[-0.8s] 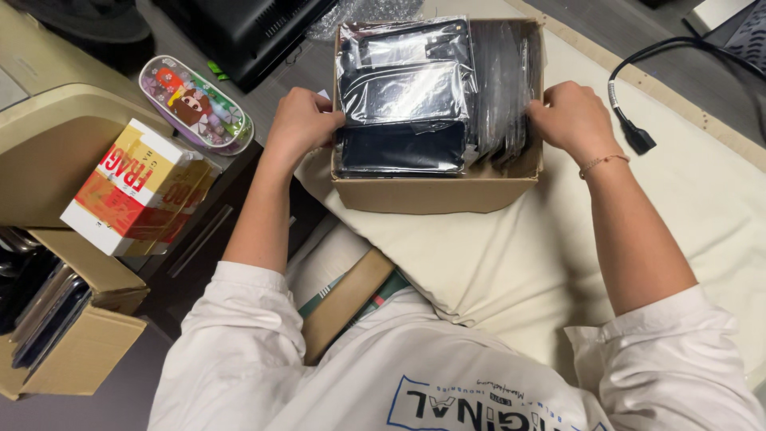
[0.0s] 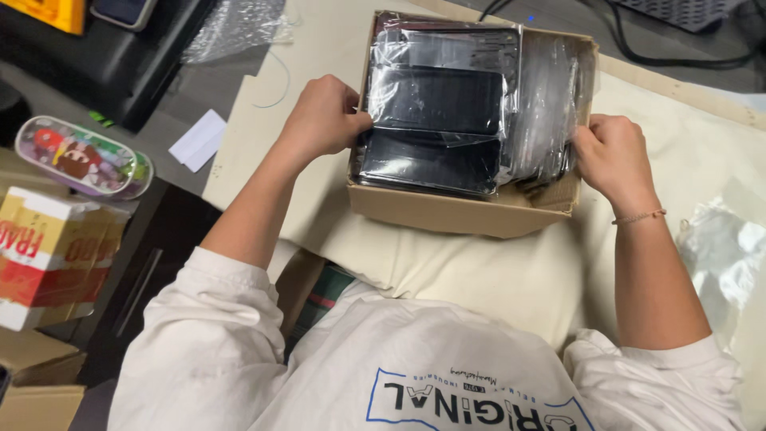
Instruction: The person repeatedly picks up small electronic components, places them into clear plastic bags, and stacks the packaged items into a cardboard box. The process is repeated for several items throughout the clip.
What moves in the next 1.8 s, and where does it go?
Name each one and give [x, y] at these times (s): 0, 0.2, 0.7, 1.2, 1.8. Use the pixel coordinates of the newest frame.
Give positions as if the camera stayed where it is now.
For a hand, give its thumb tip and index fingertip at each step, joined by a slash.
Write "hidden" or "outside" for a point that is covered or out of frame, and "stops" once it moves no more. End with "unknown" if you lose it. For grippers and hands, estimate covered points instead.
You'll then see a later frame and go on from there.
cardboard box of bagged components: [472, 125] [551, 147] [581, 162] [581, 167] [578, 173]
left hand: [359, 122]/[338, 129] [443, 125]/[428, 130] [478, 134]/[462, 129] [502, 121]/[496, 91] [579, 118]/[582, 57]
right hand: [582, 132]/[603, 153] [659, 175]/[676, 199] [680, 195]/[698, 215] [698, 166]/[735, 160] [642, 121]/[665, 86]

